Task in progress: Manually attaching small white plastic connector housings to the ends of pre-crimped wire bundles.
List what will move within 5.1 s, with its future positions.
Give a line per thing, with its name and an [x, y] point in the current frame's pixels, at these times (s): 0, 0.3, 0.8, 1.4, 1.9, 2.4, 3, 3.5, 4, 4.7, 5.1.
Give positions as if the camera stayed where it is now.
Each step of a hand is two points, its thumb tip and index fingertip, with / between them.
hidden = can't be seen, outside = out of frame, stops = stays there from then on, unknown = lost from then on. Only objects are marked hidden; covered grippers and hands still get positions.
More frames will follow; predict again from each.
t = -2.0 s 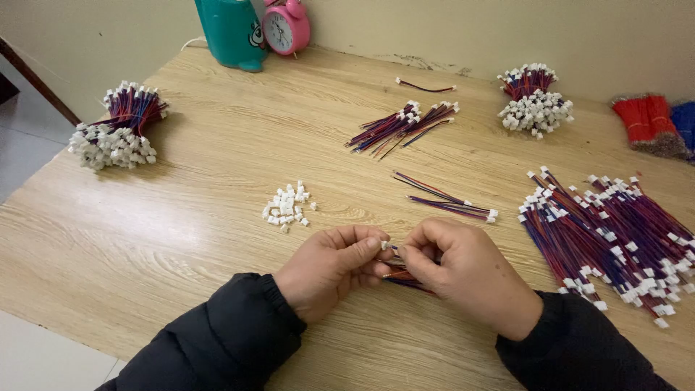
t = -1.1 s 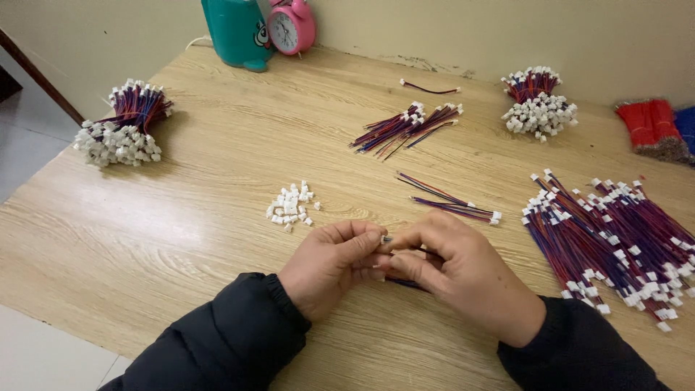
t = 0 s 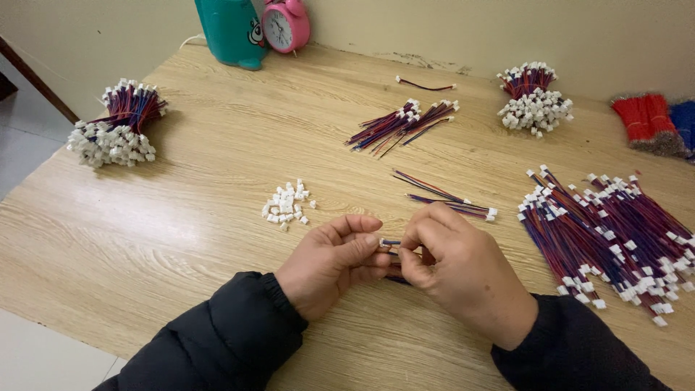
multicolored wire bundle with white plug: [396, 243] [395, 248] [425, 260] [425, 260] [425, 260] hidden hidden hidden hidden hidden hidden
multicolored wire bundle with white plug: [452, 203] [452, 203] [452, 203] [458, 202] [433, 223] [405, 247] [395, 257] [400, 242] [401, 235] [398, 243] [396, 246]
small white connector housing: [381, 242] [385, 246] [379, 260] hidden hidden hidden hidden hidden hidden hidden hidden
small white connector housing: [313, 204] [313, 204] [313, 204] [313, 204] [313, 204] [313, 204] [313, 204] [313, 204] [313, 204] [313, 204] [341, 219]
left hand: [374, 240]/[374, 227] [379, 244]/[378, 229] [377, 247]/[381, 239] [377, 248]/[384, 245] [401, 247]/[398, 216] [401, 254]/[404, 256] [386, 256]/[388, 264] [385, 244]/[383, 248] [381, 239]/[382, 246] [308, 194]/[305, 192] [319, 202]/[310, 216]
right hand: [408, 248]/[413, 253] [403, 252]/[409, 254] [479, 212]/[482, 198] [484, 221]/[483, 216] [443, 226]/[433, 225] [412, 247]/[404, 245] [397, 259]/[399, 257] [410, 245]/[422, 261] [410, 239]/[405, 233] [410, 244]/[413, 255] [408, 247]/[410, 259]

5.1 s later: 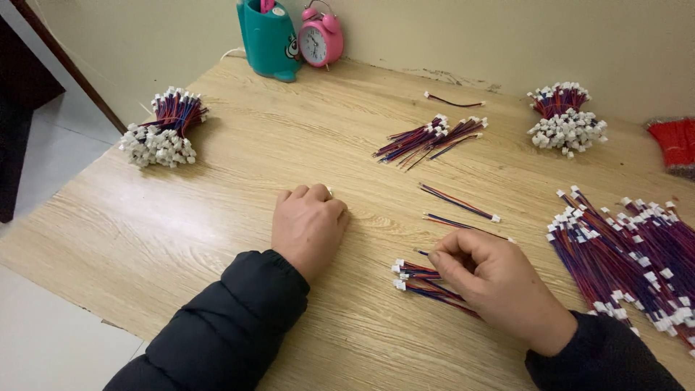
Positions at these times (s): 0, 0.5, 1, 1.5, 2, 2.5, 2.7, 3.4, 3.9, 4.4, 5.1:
small white connector housing: [370, 227] [409, 250] [416, 252] [414, 256] [415, 253] [416, 256] [418, 255] [416, 254] [413, 252] [417, 254] [410, 252]
left hand: [347, 209]/[337, 222] [409, 251]/[403, 245] [413, 254]/[414, 254] [410, 253]/[405, 271] [414, 251]/[408, 264] [411, 254]/[409, 263] [415, 255]/[410, 267] [412, 251]/[411, 261] [409, 249]/[415, 248] [413, 255]/[411, 260] [404, 249]/[412, 244]

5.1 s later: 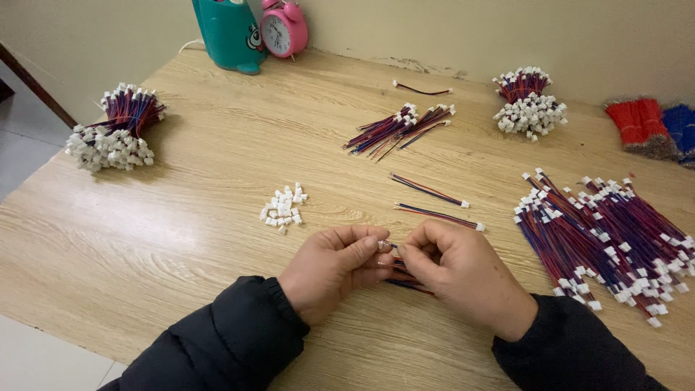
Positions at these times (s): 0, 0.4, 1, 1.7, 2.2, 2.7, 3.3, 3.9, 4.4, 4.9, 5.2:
multicolored wire bundle with white plug: [395, 248] [396, 249] [395, 251] [390, 253] [389, 248] [394, 247] [391, 249] [422, 264] stops
multicolored wire bundle with white plug: [439, 214] [439, 214] [439, 214] [439, 214] [439, 214] [439, 214] [439, 214] [439, 214] [441, 206] [405, 258] [399, 251]
left hand: [375, 242]/[383, 236] [376, 246]/[382, 237] [379, 247]/[385, 242] [383, 250]/[386, 247] [376, 244]/[379, 238] [378, 244]/[383, 239] [381, 248]/[385, 243] [376, 251]/[383, 235] [375, 243]/[385, 234] [400, 260]/[400, 259] [396, 256]/[407, 254]
right hand: [404, 248]/[406, 261] [403, 250]/[407, 265] [404, 253]/[407, 268] [395, 255]/[401, 271] [389, 263]/[393, 268] [405, 250]/[409, 258] [397, 252]/[399, 260] [466, 228]/[471, 227] [470, 217]/[479, 223] [418, 249]/[411, 251] [413, 254]/[403, 246]

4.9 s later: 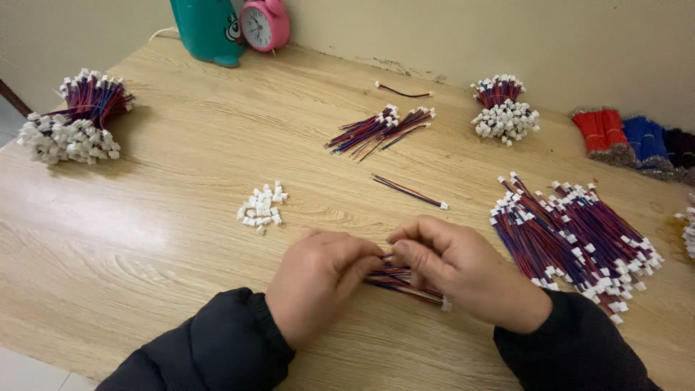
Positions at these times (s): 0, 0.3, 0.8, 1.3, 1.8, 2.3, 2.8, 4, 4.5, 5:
multicolored wire bundle with white plug: [387, 257] [381, 251] [399, 230] [375, 257] [379, 247] [374, 246] [365, 254] [372, 252] stops
left hand: [381, 260]/[381, 259] [377, 256]/[388, 254] [351, 236]/[352, 249] [368, 257]/[368, 265] [362, 246]/[362, 255] [358, 243]/[359, 253] [357, 248]/[355, 254] [362, 242]/[358, 256] stops
right hand: [399, 249]/[392, 250] [393, 254]/[384, 246] [441, 223]/[440, 226] [378, 260]/[383, 269] [389, 251]/[392, 266] [384, 249]/[383, 258] [378, 254]/[375, 261] stops

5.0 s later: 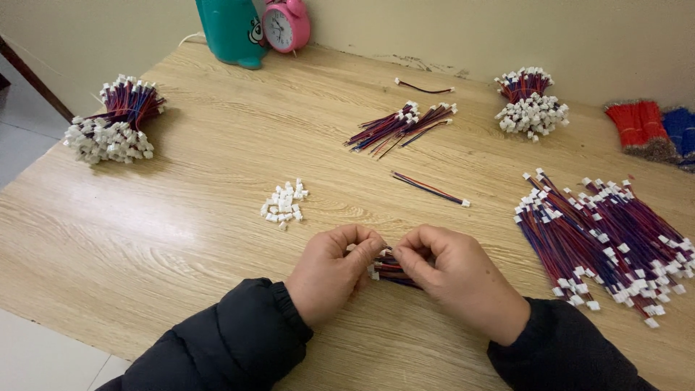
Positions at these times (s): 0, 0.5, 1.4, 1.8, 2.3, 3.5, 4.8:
small white connector housing: hidden hidden hidden hidden [371, 249] [379, 257] [379, 260]
left hand: [381, 239]/[378, 254] [379, 234]/[380, 252] [300, 213]/[298, 204] [301, 212]/[291, 229] [368, 246]/[373, 240] [374, 257]/[381, 254] [374, 259]/[381, 255]
right hand: [397, 253]/[397, 263] [400, 251]/[400, 262] [398, 258]/[398, 269] [398, 257]/[398, 268] [400, 256]/[397, 267] [396, 264]/[400, 276] [396, 266]/[400, 280]

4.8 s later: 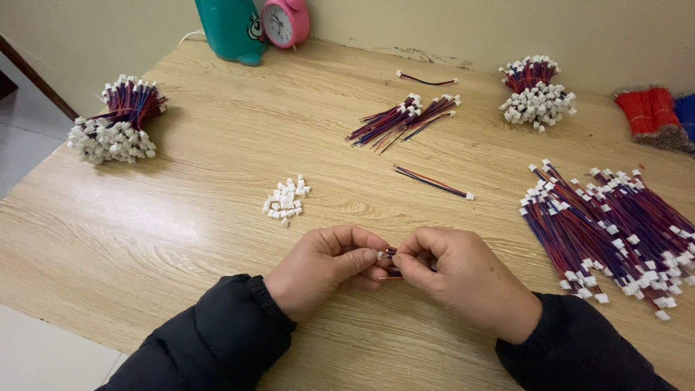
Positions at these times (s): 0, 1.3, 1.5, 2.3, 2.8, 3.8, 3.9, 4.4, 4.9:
right hand: [398, 262]/[402, 275] [399, 262]/[407, 273] [397, 259]/[402, 272] [398, 262]/[408, 277] [399, 258]/[405, 273] [398, 254]/[404, 269] [398, 256]/[403, 269] [395, 255]/[396, 271] [395, 254]/[396, 262]

